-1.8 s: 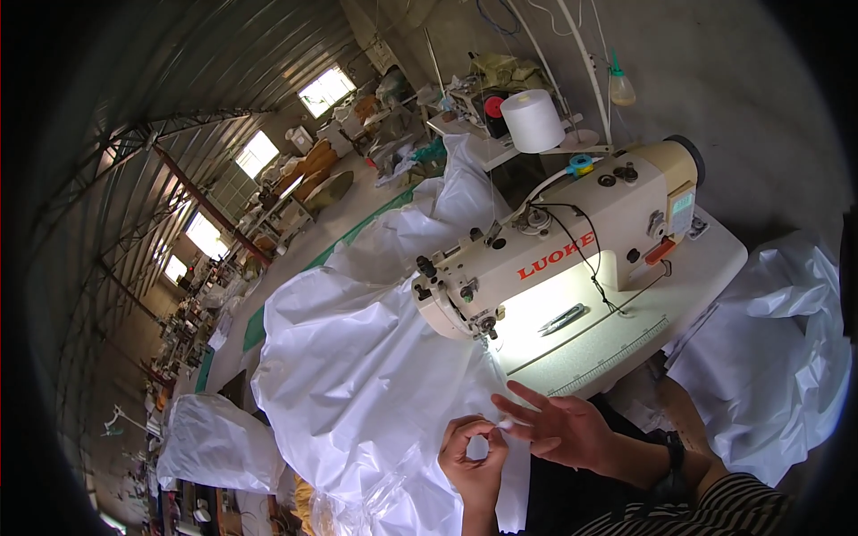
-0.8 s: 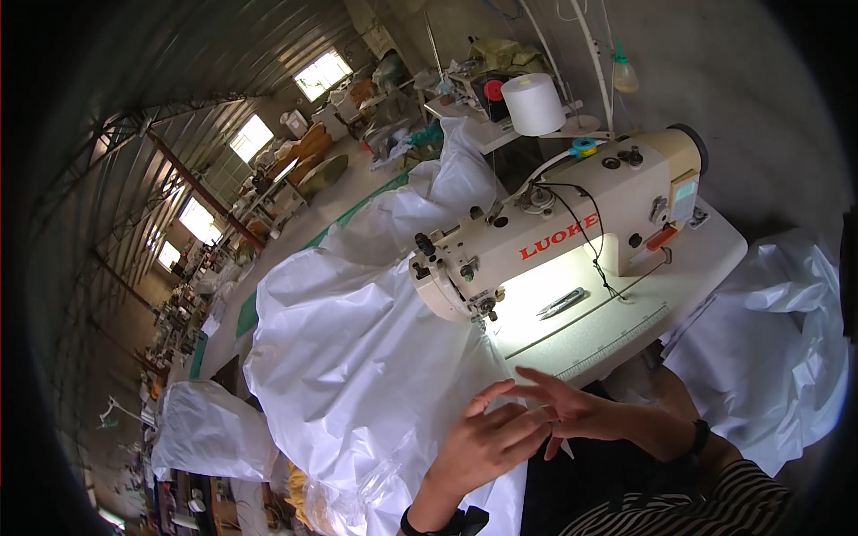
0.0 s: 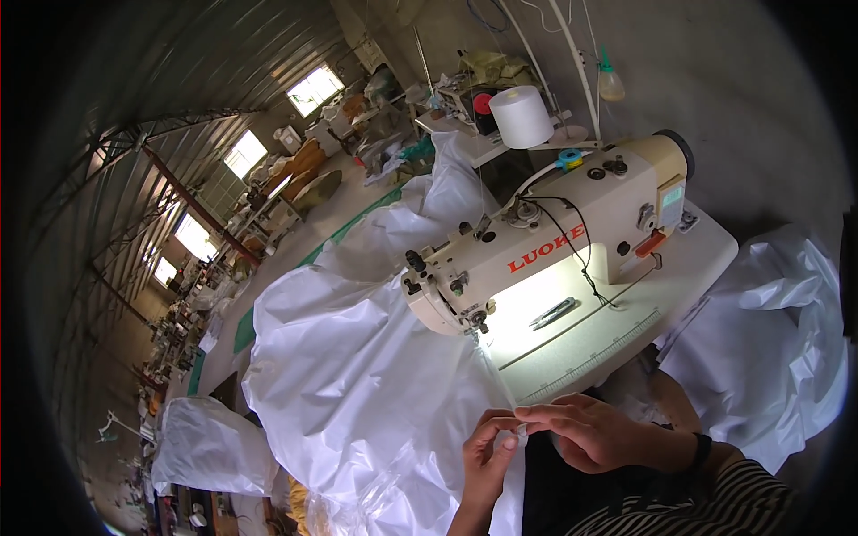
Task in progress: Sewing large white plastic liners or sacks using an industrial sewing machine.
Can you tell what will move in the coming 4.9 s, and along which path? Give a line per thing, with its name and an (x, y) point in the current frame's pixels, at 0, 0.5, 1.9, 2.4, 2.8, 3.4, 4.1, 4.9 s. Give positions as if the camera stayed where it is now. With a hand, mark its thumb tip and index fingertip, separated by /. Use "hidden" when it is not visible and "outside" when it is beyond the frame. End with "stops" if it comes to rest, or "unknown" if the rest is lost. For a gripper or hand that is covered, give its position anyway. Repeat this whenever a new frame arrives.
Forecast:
left hand: (518, 435)/(521, 425) (530, 435)/(524, 421) (528, 435)/(536, 415) (539, 412)/(548, 410) (547, 411)/(550, 411) (550, 408)/(551, 393) (549, 414)/(547, 401) (439, 474)/(432, 461)
right hand: (560, 441)/(527, 419) (567, 428)/(541, 383) (561, 439)/(553, 435) (579, 435)/(553, 396) (586, 433)/(559, 397) (605, 383)/(571, 349) (594, 398)/(564, 366) (534, 453)/(537, 429)

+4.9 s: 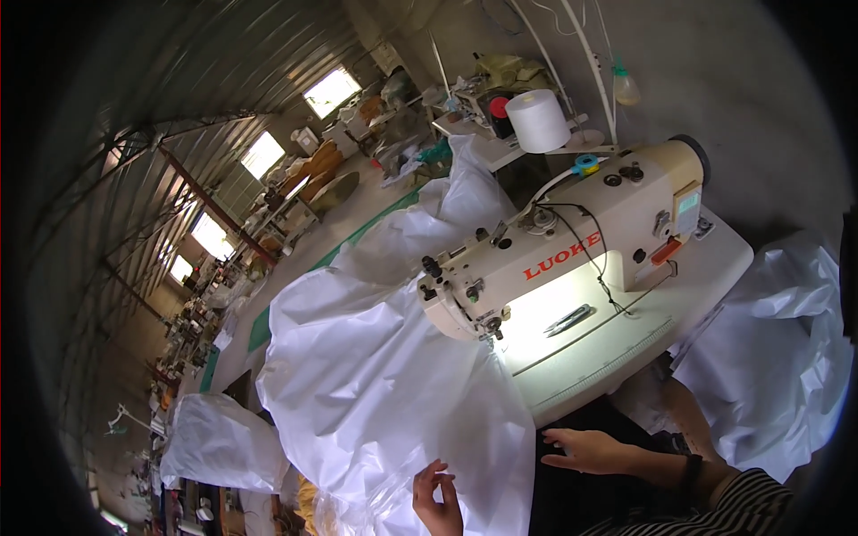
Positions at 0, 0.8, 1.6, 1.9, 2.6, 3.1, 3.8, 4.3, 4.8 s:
large white plastic liner: (385, 395) (369, 433) (341, 425) (387, 440) (354, 465) (363, 464) (422, 435) (393, 397) (383, 414)
left hand: (448, 478)/(443, 465) (493, 535)/(497, 534) (380, 535)/(369, 526) outside outside outside/(401, 534) outside (383, 442)/(360, 438) (355, 451)/(343, 443)
right hand: (545, 459)/(548, 435) (523, 467)/(514, 459) (563, 467)/(557, 464) (563, 519)/(542, 515) (670, 350)/(665, 332) (573, 487)/(545, 469) outside (583, 458)/(588, 432) (567, 485)/(567, 474)

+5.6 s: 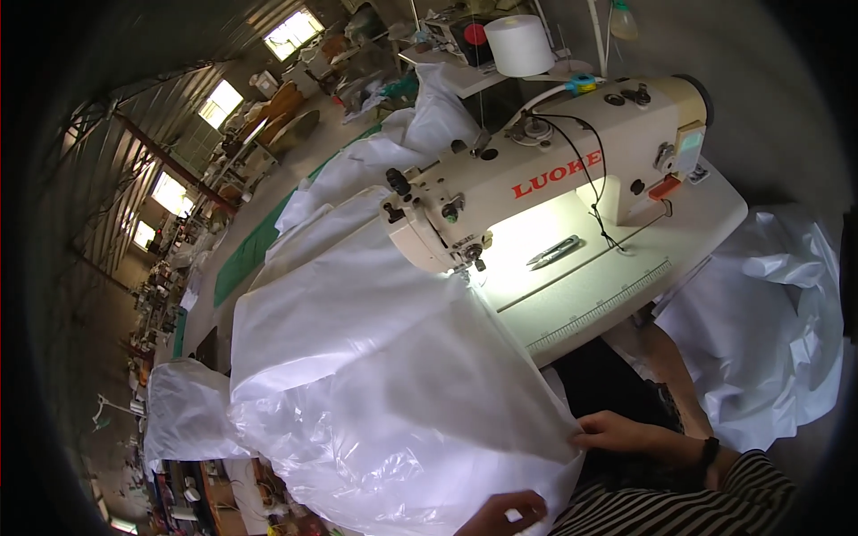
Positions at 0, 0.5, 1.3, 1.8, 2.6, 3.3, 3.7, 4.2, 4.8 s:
large white plastic liner: (389, 382) (382, 379) (368, 349) (379, 353) (383, 361) (391, 354) (391, 348) (383, 347) (375, 348)
left hand: (536, 513)/(537, 507) (569, 455)/(566, 455) (415, 358)/(390, 337) (440, 408)/(437, 397) (510, 447)/(499, 439) (509, 447)/(513, 449) (571, 467)/(572, 463) (452, 496)/(472, 490) (381, 510)/(384, 498)
right hand: (573, 444)/(565, 439) (558, 430)/(555, 401) (520, 389)/(503, 354) (547, 393)/(538, 353) (607, 425)/(598, 425) (611, 407)/(614, 392) (582, 434)/(585, 419) (592, 396)/(596, 360) (547, 421)/(522, 392)

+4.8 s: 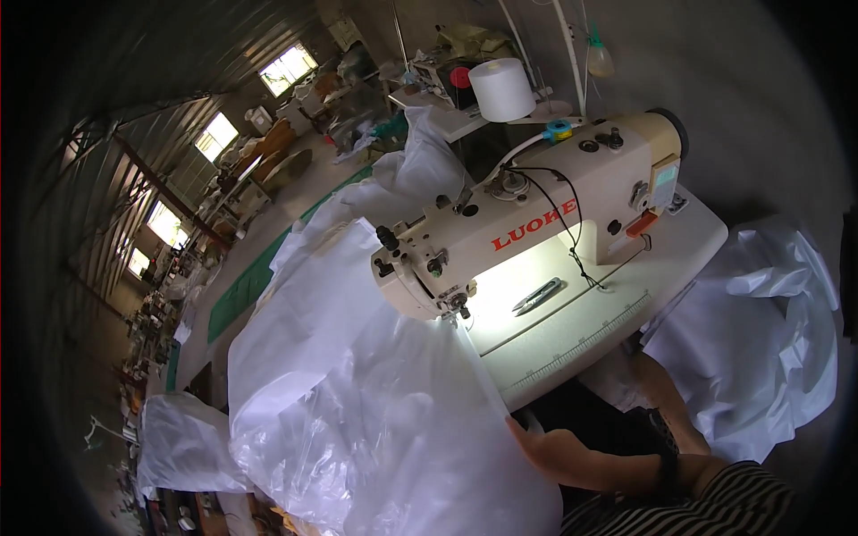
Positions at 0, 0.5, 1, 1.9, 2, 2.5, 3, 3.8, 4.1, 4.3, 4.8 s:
large white plastic liner: (369, 389) (367, 377) (365, 386) (362, 385) (358, 387) (359, 385) (350, 374) (336, 375) stops
left hand: outside/(380, 531) (348, 511)/(332, 505) (472, 464)/(465, 446) (446, 431)/(441, 431) (499, 451)/(498, 449) (497, 490)/(494, 477) (341, 449)/(341, 447) (473, 398)/(477, 381) (471, 382)/(468, 363) (473, 373)/(467, 362) (467, 359)/(463, 351)
right hand: (536, 453)/(510, 427) (495, 394)/(486, 364) (516, 416)/(510, 379) (523, 423)/(517, 388) (522, 423)/(520, 387) (536, 421)/(524, 390) (504, 392)/(491, 371) (497, 365)/(484, 358) (489, 360)/(483, 357) (482, 355)/(481, 352) (476, 351)/(480, 350)

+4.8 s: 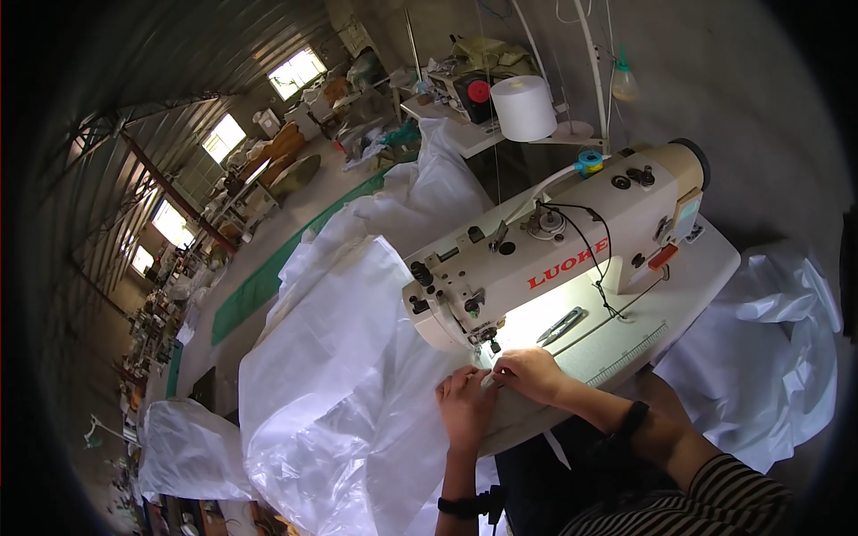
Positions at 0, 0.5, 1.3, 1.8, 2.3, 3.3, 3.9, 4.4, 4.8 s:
large white plastic liner: (349, 391) (348, 390) (347, 388) (344, 388) (343, 389) (349, 420) (345, 436) (345, 436) (350, 414)
left hand: (489, 384)/(485, 377) (487, 379)/(483, 378) (477, 368)/(469, 367) (471, 357)/(464, 358) (468, 350)/(458, 351) (507, 456)/(503, 438) (564, 486)/(550, 464) (562, 486)/(550, 467) (321, 510)/(287, 491)
right hand: (498, 376)/(502, 374) (498, 373)/(503, 370) (499, 373)/(498, 367) (499, 363)/(494, 358) (497, 358)/(495, 357) (504, 359)/(507, 360) (506, 357)/(510, 355) (501, 358)/(506, 356) (510, 492)/(507, 487)

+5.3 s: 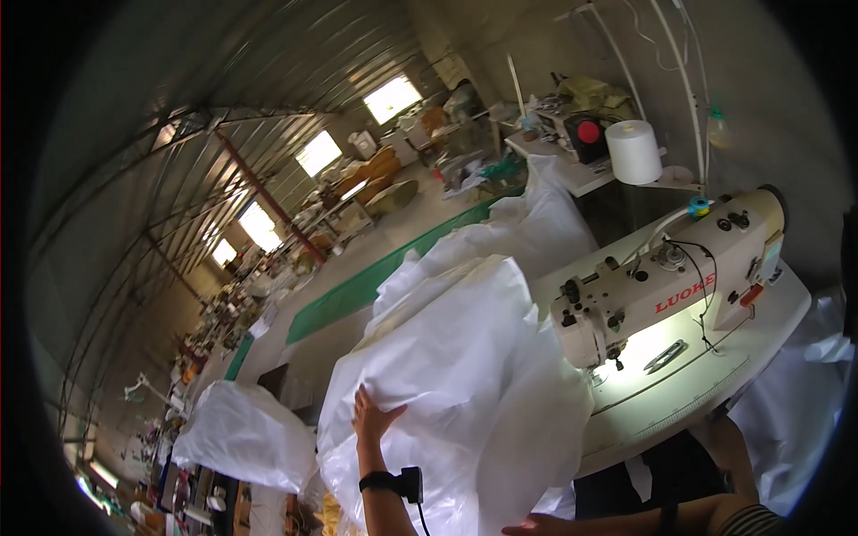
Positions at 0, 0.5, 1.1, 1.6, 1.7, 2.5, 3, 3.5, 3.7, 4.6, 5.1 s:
large white plastic liner: (449, 402) (453, 453) (477, 513) (525, 501) (526, 494) (540, 486) (547, 484) (506, 481) (501, 473) (528, 480) (528, 477)
left hand: (405, 412)/(360, 388) (349, 465)/(328, 464) (306, 528)/(281, 524) outside/(553, 526) outside/(587, 527) outside (482, 534)/(465, 533) (397, 530)/(385, 523) (398, 511)/(388, 513) (422, 507)/(416, 502) (632, 532)/(630, 528)
right hand: (500, 535)/(497, 524) outside outside outside/(641, 528) (635, 534)/(639, 516) (642, 497)/(644, 474) (644, 507)/(646, 476) (623, 471)/(613, 442) (614, 435)/(605, 409) (672, 515)/(663, 516) (668, 518)/(669, 513)

